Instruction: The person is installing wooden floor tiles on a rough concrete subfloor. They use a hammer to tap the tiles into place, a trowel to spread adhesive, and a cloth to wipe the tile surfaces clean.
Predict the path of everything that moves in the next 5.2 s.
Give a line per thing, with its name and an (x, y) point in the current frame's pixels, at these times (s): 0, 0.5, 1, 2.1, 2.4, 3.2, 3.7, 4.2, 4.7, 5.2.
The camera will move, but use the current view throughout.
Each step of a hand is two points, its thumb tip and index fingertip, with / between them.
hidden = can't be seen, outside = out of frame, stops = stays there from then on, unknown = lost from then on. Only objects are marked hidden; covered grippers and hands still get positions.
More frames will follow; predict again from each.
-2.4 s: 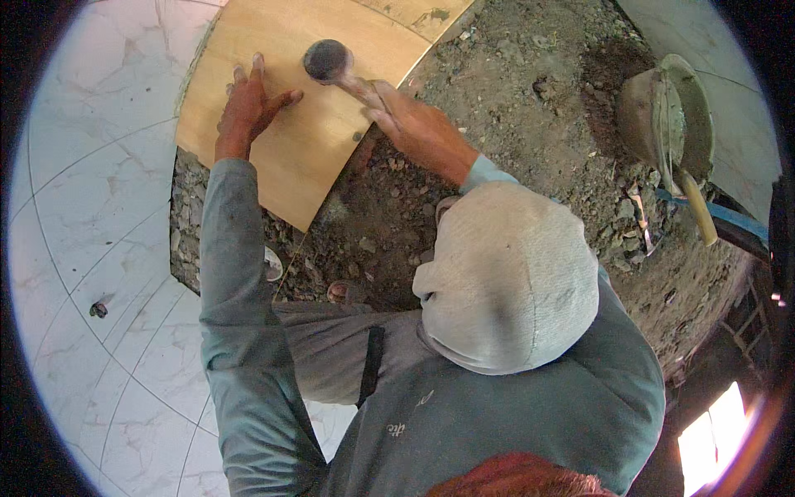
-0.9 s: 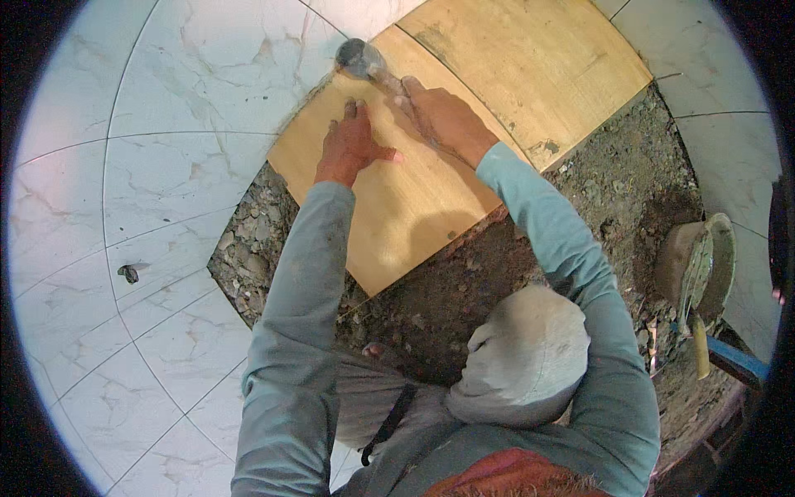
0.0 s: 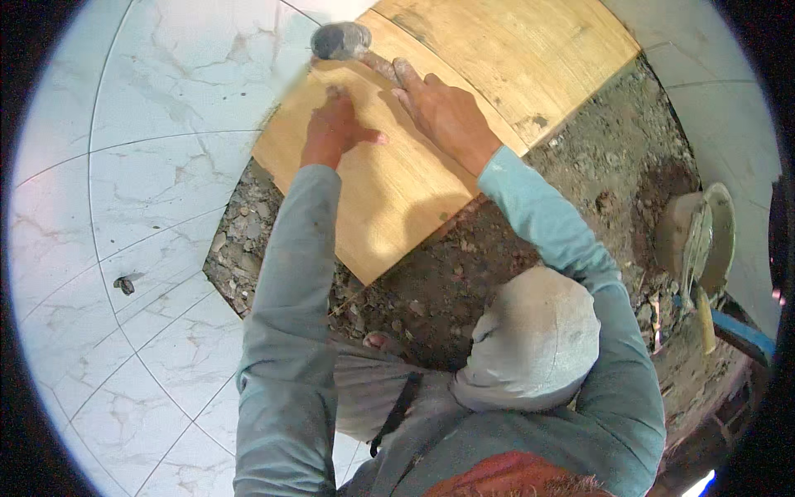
rubber mallet with wooden handle: (366, 57) (431, 115) (452, 145) (421, 224) (417, 232) (464, 162) (453, 143) (408, 61) (350, 60) (350, 73)
left hand: (380, 139)/(341, 90) (379, 139)/(345, 105) (369, 134)/(337, 97) (350, 220)/(334, 159) (346, 211)/(335, 157) (394, 171)/(355, 125) (390, 168)/(350, 122) (372, 139)/(332, 99) (373, 141)/(331, 92) (373, 135)/(335, 92)
right hand: (402, 94)/(405, 72) (458, 171)/(474, 157) (479, 190)/(489, 174) (460, 261)/(474, 242) (452, 272)/(467, 251) (485, 231)/(497, 214) (478, 206)/(493, 193) (458, 135)/(473, 117) (401, 101)/(419, 87) (396, 105)/(412, 95)

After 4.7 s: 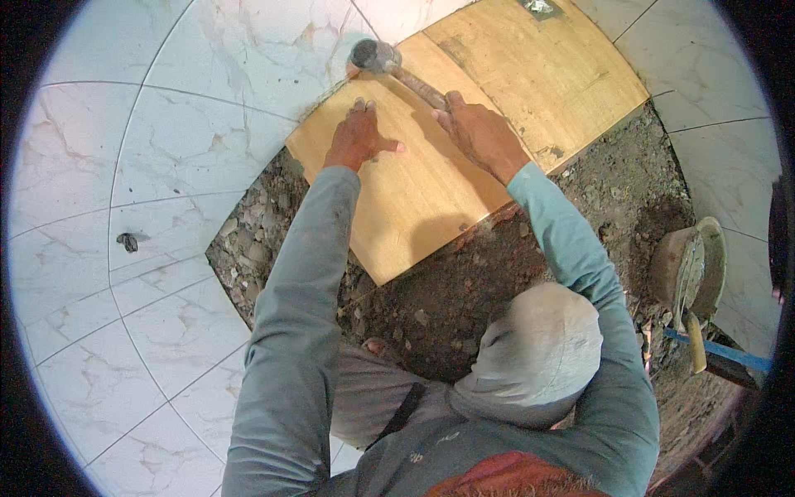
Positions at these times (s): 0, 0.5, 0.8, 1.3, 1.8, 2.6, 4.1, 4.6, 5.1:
rubber mallet with wooden handle: (400, 73) (396, 85) (360, 99) (356, 94) (380, 91) (380, 113) (413, 71) (452, 138) (486, 183)
left hand: (403, 153)/(370, 102) (403, 148)/(373, 103) (380, 176)/(344, 143) (384, 171)/(360, 146) (386, 166)/(365, 148) (382, 170)/(350, 159) (401, 155)/(368, 105) (397, 152)/(383, 114) (423, 179)/(408, 134)
right hand: (439, 118)/(455, 108) (433, 121)/(448, 116) (406, 141)/(423, 133) (398, 134)/(415, 126) (417, 130)/(435, 122) (409, 143)/(431, 134) (448, 137)/(460, 118) (489, 209)/(505, 181) (514, 248)/(528, 223)

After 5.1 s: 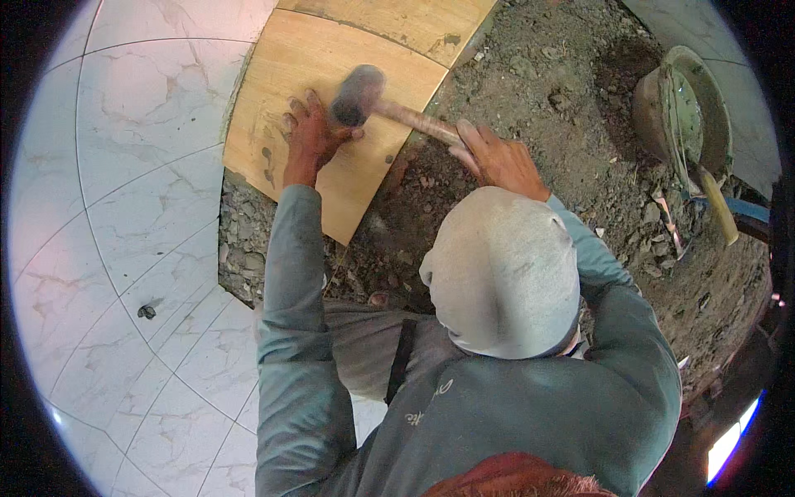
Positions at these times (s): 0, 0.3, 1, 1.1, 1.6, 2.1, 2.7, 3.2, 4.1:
rubber mallet with wooden handle: (388, 108) (348, 125) (344, 85) (352, 74) (272, 58) (270, 48) (234, 109) (248, 138) (380, 152)
left hand: (347, 130)/(314, 98) (356, 133)/(327, 94) (358, 134)/(309, 92) (356, 133)/(301, 92) (354, 133)/(297, 91) (358, 127)/(297, 88) (323, 164)/(273, 146) (323, 159)/(278, 149) (341, 178)/(300, 130)
right hand: (449, 157)/(453, 125) (433, 154)/(435, 121) (419, 134)/(426, 104) (417, 126)/(425, 98) (342, 86)/(354, 65) (318, 67)/(339, 51) (292, 118)/(299, 99) (286, 137)/(295, 115) (443, 191)/(454, 168)

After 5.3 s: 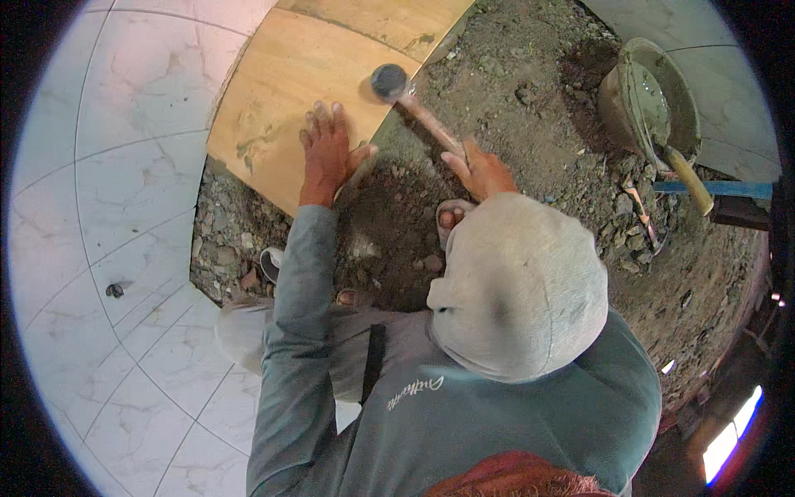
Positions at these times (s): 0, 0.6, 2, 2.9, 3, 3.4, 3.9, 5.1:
rubber mallet with wooden handle: (412, 106) (381, 120) (404, 111) (345, 165) (340, 163) (367, 154) (351, 186) (391, 148)
left hand: (374, 145)/(334, 102) (365, 154)/(340, 118) (321, 145)/(312, 112) (298, 143)/(304, 110) (300, 144)/(303, 107) (306, 148)/(298, 104) (310, 149)/(297, 103) (333, 127)/(317, 100)
right hand: (444, 162)/(460, 156) (430, 160)/(448, 145) (445, 164)/(455, 143) (411, 178)/(412, 160) (409, 179)/(414, 162) (424, 175)/(423, 156) (407, 194)/(410, 173) (457, 195)/(465, 177)

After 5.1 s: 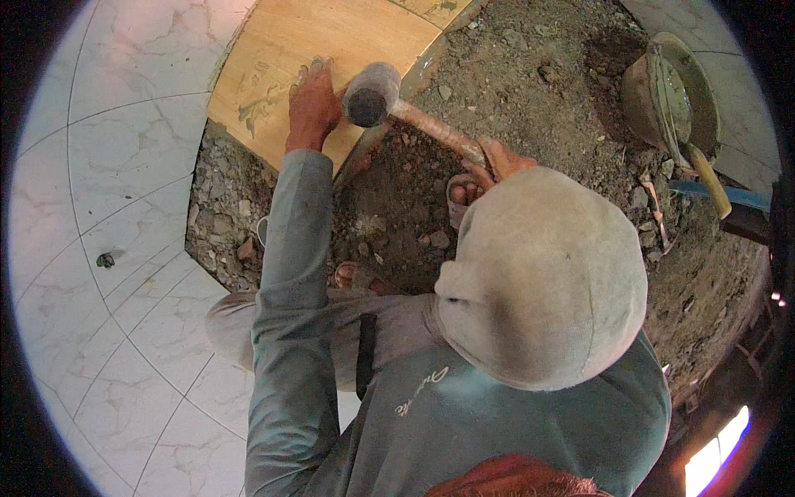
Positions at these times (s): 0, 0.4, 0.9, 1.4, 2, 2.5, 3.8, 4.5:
rubber mallet with wooden handle: (405, 112) (380, 36) outside outside outside outside (279, 0) (319, 33)
left hand: (342, 90)/(327, 62) (356, 91)/(327, 59) (317, 63)/(286, 30) (319, 67)/(291, 32) (312, 60)/(275, 27) (313, 61)/(277, 27) (312, 60)/(277, 25) (306, 101)/(281, 67)
right hand: (473, 168)/(483, 149) (454, 99)/(466, 82) (496, 29)/(504, 12) outside (368, 11)/outside (330, 12)/outside (329, 24)/outside (368, 70)/(380, 52)

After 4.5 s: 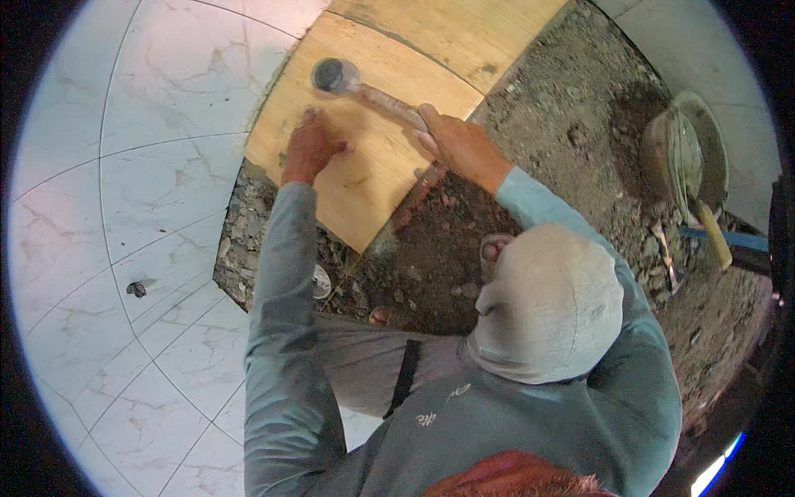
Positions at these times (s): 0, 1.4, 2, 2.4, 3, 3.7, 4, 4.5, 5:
rubber mallet with wooden handle: (365, 92) (296, 108) (271, 110) (284, 131) (307, 51) (310, 48) (298, 41) (308, 60) (275, 45)
left hand: (344, 150)/(318, 113) (356, 161)/(319, 138) (358, 158)/(322, 133) (356, 161)/(327, 141) (354, 158)/(315, 138) (350, 158)/(303, 122) (341, 136)/(296, 112) stops
right hand: (414, 135)/(424, 116) (348, 125)/(364, 108) (332, 127)/(346, 112) (328, 137)/(341, 119) (355, 99)/(378, 83) (355, 78)/(375, 68) (349, 82)/(371, 68) (341, 85)/(366, 71) (342, 90)/(361, 71)

